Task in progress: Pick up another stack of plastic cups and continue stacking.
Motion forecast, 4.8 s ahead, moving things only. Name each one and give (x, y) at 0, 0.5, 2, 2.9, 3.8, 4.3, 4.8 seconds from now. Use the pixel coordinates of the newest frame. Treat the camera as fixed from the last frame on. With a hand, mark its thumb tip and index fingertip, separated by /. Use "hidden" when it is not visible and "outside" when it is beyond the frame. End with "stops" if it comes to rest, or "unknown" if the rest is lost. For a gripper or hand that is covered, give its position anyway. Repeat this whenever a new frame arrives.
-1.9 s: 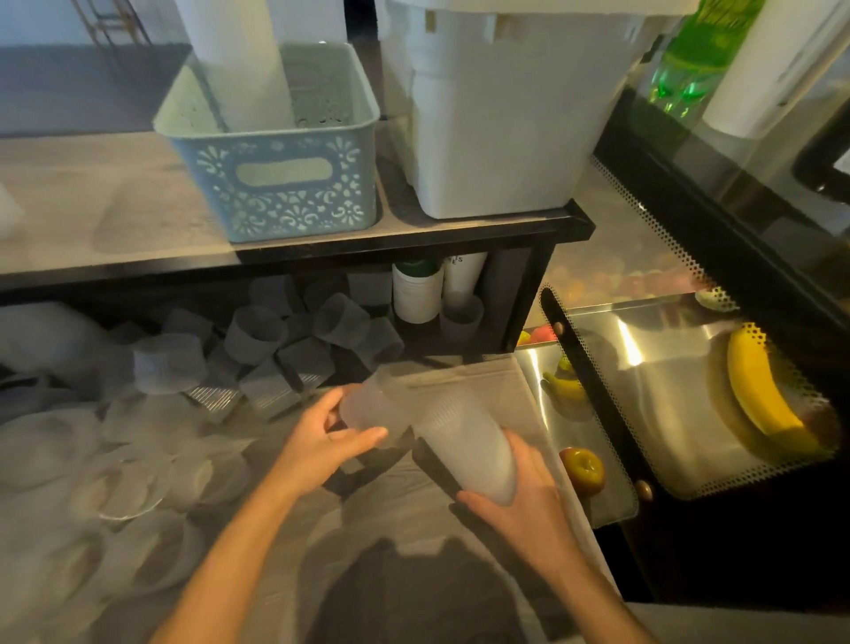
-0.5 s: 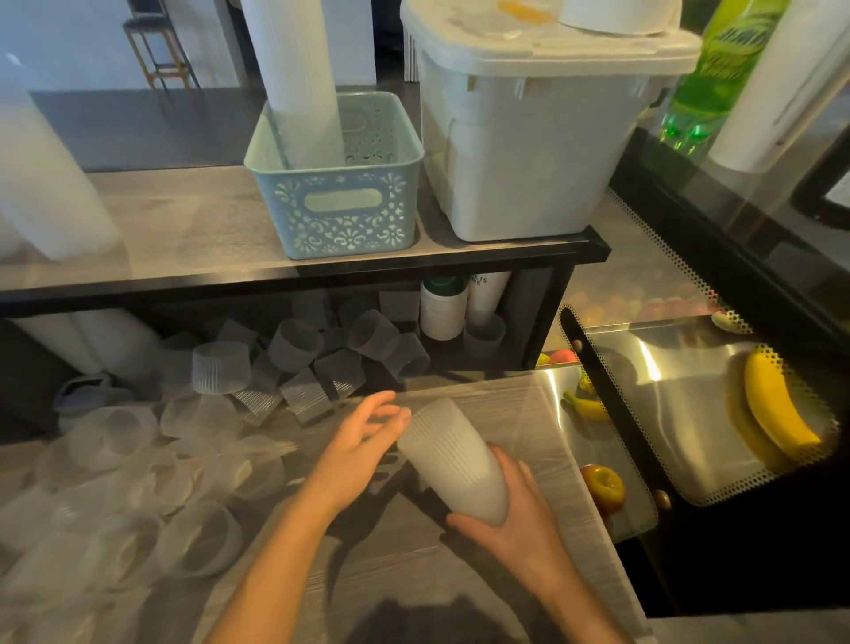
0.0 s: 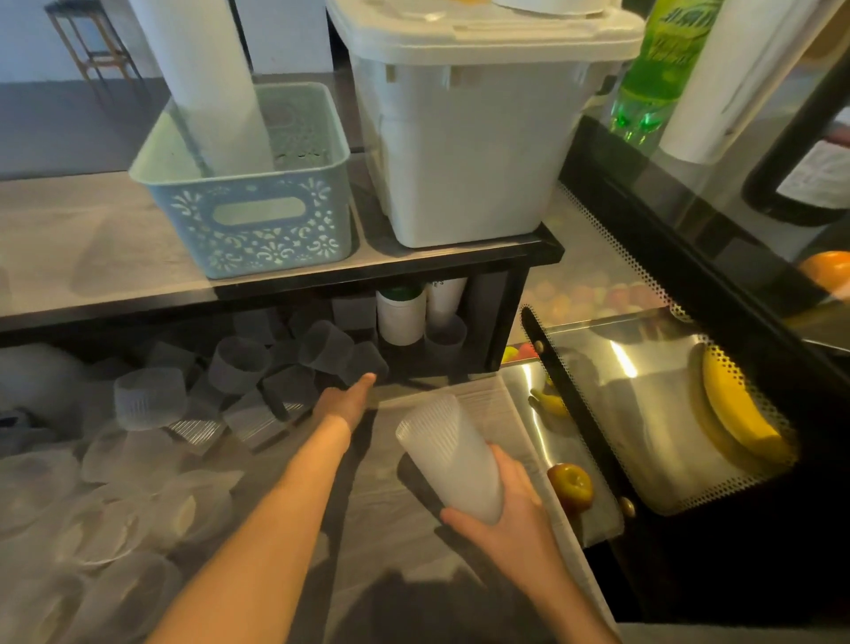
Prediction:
stack of ribbed translucent plastic cups: (452, 458) (454, 445) (394, 501) (413, 483) (443, 443) (427, 468) (412, 493)
ribbed translucent plastic cup: (325, 348) (325, 348) (334, 442) hidden hidden hidden hidden
ribbed translucent plastic cup: (364, 364) (364, 364) (364, 364) (364, 364) (348, 362) (332, 422) (344, 458)
left hand: (373, 371)/(342, 398) (378, 364)/(365, 378) (351, 468)/(319, 418) (352, 452)/(352, 421) (362, 377)/(321, 377) (331, 436)/(323, 391) (368, 485)/(359, 443)
right hand: (439, 515)/(483, 440) (443, 497)/(484, 430) (383, 570)/(421, 479) (400, 546)/(442, 473) (425, 496)/(468, 425) (415, 525)/(455, 439) (408, 558)/(437, 457)

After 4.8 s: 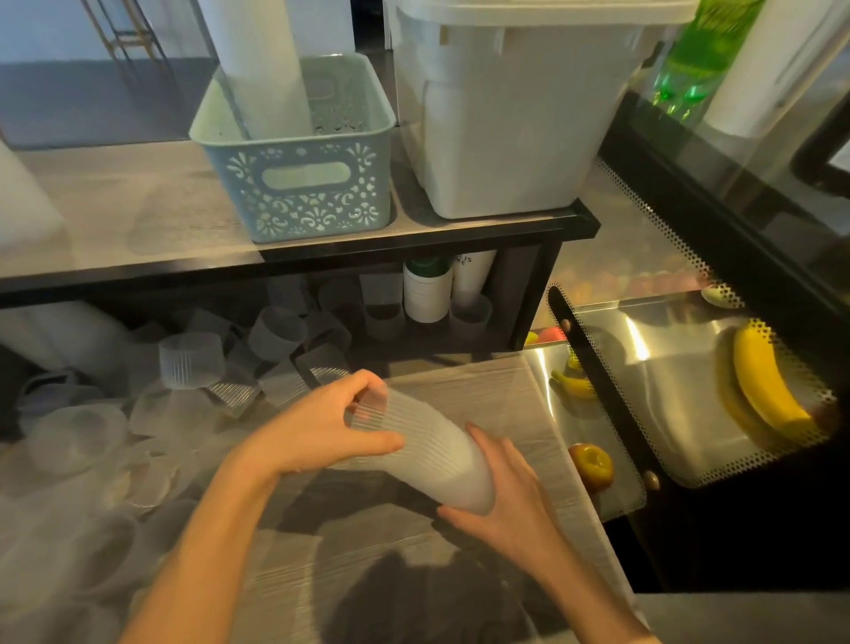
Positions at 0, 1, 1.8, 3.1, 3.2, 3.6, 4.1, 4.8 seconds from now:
stack of ribbed translucent plastic cups: (441, 455) (518, 405) (518, 396) (409, 453) (407, 450) (398, 455) (399, 430) (412, 420)
ribbed translucent plastic cup: (469, 317) (469, 317) (469, 311) (362, 394) (362, 394) hidden hidden hidden
left hand: (404, 441)/(394, 405) (471, 327)/(452, 344) (480, 321)/(451, 312) (364, 410)/(351, 386) (376, 412)/(353, 387) (373, 441)/(361, 412) (332, 383)/(300, 356) (342, 369)/(306, 346)
right hand: (437, 515)/(465, 423) (499, 452)/(556, 402) (495, 436)/(548, 397) (401, 521)/(444, 426) (397, 519)/(440, 429) (385, 524)/(434, 434) (388, 493)/(434, 415) (398, 481)/(443, 407)

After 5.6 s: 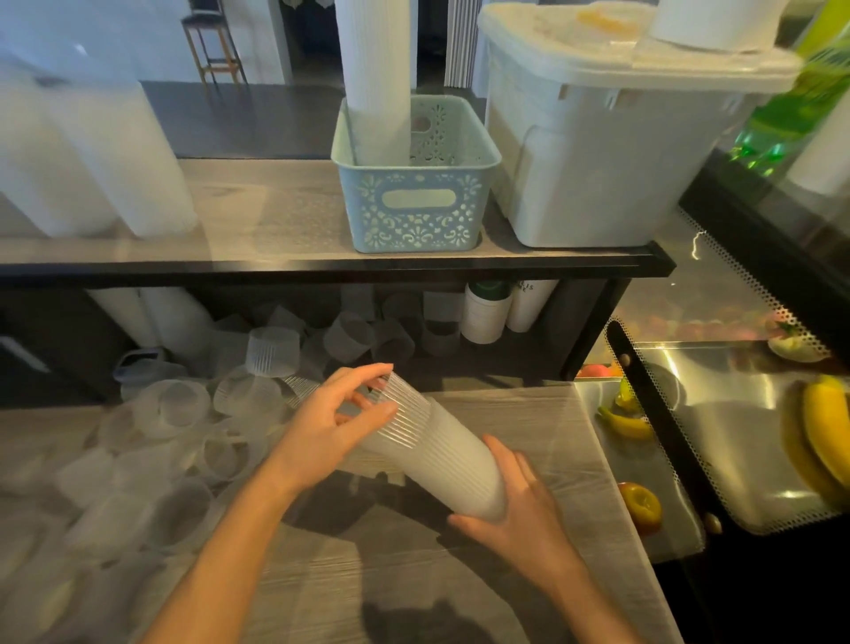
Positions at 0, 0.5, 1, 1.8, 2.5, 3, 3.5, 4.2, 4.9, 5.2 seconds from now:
stack of ribbed translucent plastic cups: (453, 463) (451, 468) (455, 451) (435, 448) (389, 464) (391, 474) (396, 443) (394, 422) (377, 437) (382, 447)
ribbed translucent plastic cup: (352, 392) (352, 392) (356, 421) (347, 391) (327, 412) hidden hidden hidden hidden hidden
ribbed translucent plastic cup: (274, 352) (274, 352) (274, 352) (274, 352) (274, 352) (274, 352) (274, 352) (287, 344) (308, 391) hidden
left hand: (393, 407)/(395, 366) (427, 433)/(416, 386) (371, 438)/(347, 373) (343, 377)/(321, 371) (335, 411)/(312, 390) (355, 435)/(335, 411) (289, 365)/(227, 353) (301, 355)/(270, 337) (311, 374)/(328, 348) (332, 384)/(353, 364)
right hand: (445, 520)/(484, 431) (443, 534)/(482, 450) (446, 511)/(488, 450) (427, 509)/(469, 444) (393, 540)/(419, 460) (393, 544)/(418, 467) (394, 503)/(432, 435) (387, 476)/(429, 414) (383, 500)/(415, 422) (377, 510)/(409, 433)

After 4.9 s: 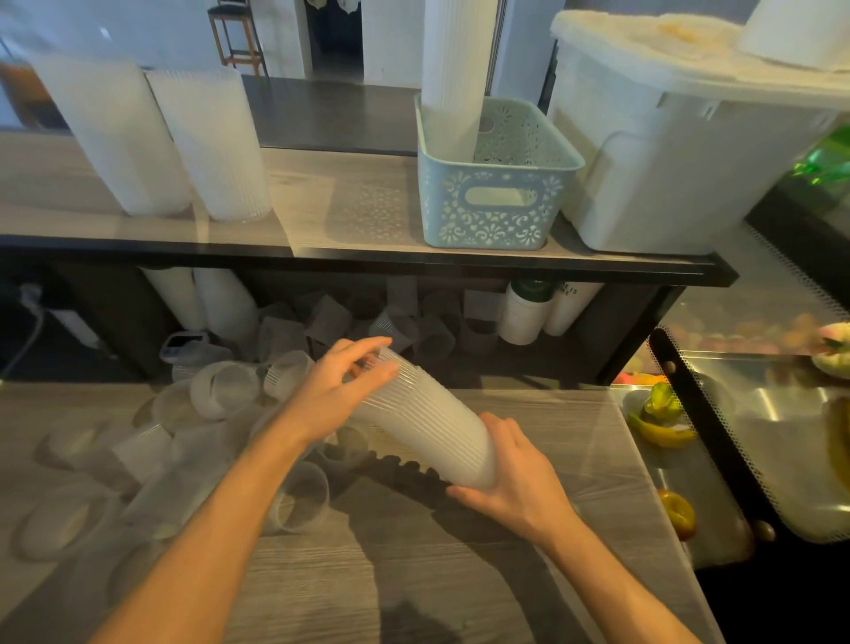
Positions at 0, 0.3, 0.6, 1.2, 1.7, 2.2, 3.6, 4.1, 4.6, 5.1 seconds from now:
stack of ribbed translucent plastic cups: (436, 428) (440, 438) (441, 432) (458, 408) (451, 408) (444, 413) (485, 399) (498, 395) (494, 415) (477, 435)
ribbed translucent plastic cup: (393, 328) (393, 328) (393, 328) (393, 328) (369, 314) (405, 342) hidden hidden hidden hidden
ribbed translucent plastic cup: (433, 336) (433, 336) (433, 336) (433, 336) (433, 336) (433, 336) (433, 336) (434, 335) (404, 341) (435, 374)
left hand: (390, 362)/(394, 338) (409, 373)/(417, 355) (397, 357)/(392, 345) (410, 345)/(377, 320) (389, 333)/(359, 342) (408, 346)/(396, 327) (434, 337)/(421, 355) (451, 322)/(427, 340) (399, 340)/(383, 338) (434, 355)/(433, 328)
right hand: (444, 489)/(472, 416) (438, 499)/(466, 426) (440, 490)/(476, 429) (453, 457)/(492, 414) (440, 460)/(486, 417) (433, 473)/(478, 419) (476, 452)/(517, 412) (488, 443)/(528, 402) (486, 471)/(526, 418) (477, 499)/(509, 435)

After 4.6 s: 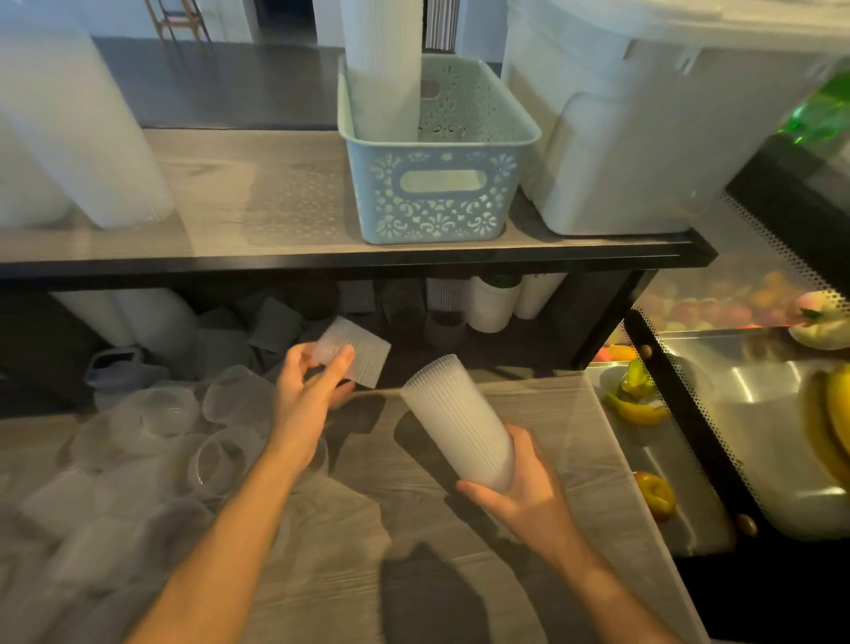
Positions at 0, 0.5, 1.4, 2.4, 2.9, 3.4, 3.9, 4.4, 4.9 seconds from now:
stack of ribbed translucent plastic cups: (460, 424) (440, 451) (480, 416) (516, 399) (489, 414) (461, 443) (472, 439) (503, 413) (515, 406)
ribbed translucent plastic cup: (352, 352) (385, 392) hidden hidden hidden hidden hidden hidden hidden
ribbed translucent plastic cup: (446, 293) (446, 293) (446, 293) (431, 308) (421, 318) (410, 369) hidden hidden hidden
left hand: (345, 353)/(331, 348) (381, 372)/(382, 337) (435, 331)/(422, 343) (470, 287)/(420, 283) (426, 323)/(408, 321) (422, 378)/(393, 348) (436, 395)/(425, 365) (453, 361)/(427, 362) (462, 357)/(463, 366)
right hand: (454, 487)/(495, 424) (442, 524)/(476, 447) (475, 480)/(515, 423) (506, 452)/(549, 406) (481, 476)/(525, 419) (458, 516)/(500, 447) (467, 513)/(508, 449) (494, 476)/(539, 425) (507, 464)/(550, 418)

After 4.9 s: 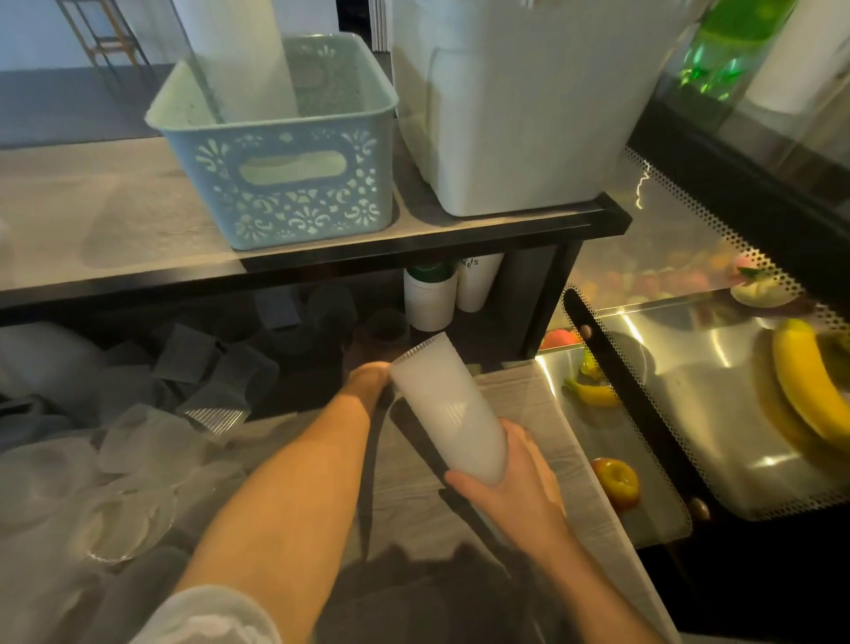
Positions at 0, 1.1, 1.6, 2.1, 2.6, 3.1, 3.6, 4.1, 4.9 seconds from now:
stack of ribbed translucent plastic cups: (450, 410) (394, 452) (344, 474) (373, 433) (354, 411) (351, 412) (331, 459) (319, 493) (330, 455)
ribbed translucent plastic cup: (385, 332) (271, 418) (271, 444) hidden hidden hidden hidden hidden hidden
ribbed translucent plastic cup: (278, 307) (278, 307) (278, 307) (278, 307) (264, 313) (249, 319) (178, 395) (187, 433) hidden
left hand: (397, 362)/(396, 373) (260, 401)/(257, 397) (265, 399)/(290, 370) (288, 354)/(268, 355) (292, 315)/(280, 292) (273, 320)/(228, 312) (165, 398)/(174, 388) (162, 441)/(185, 405) (219, 388)/(262, 386)
right hand: (444, 476)/(490, 418) (411, 536)/(442, 443) (373, 552)/(394, 448) (387, 508)/(420, 427) (358, 479)/(398, 406) (352, 484)/(397, 409) (337, 537)/(381, 447) (329, 590)/(367, 480) (341, 534)/(382, 459)

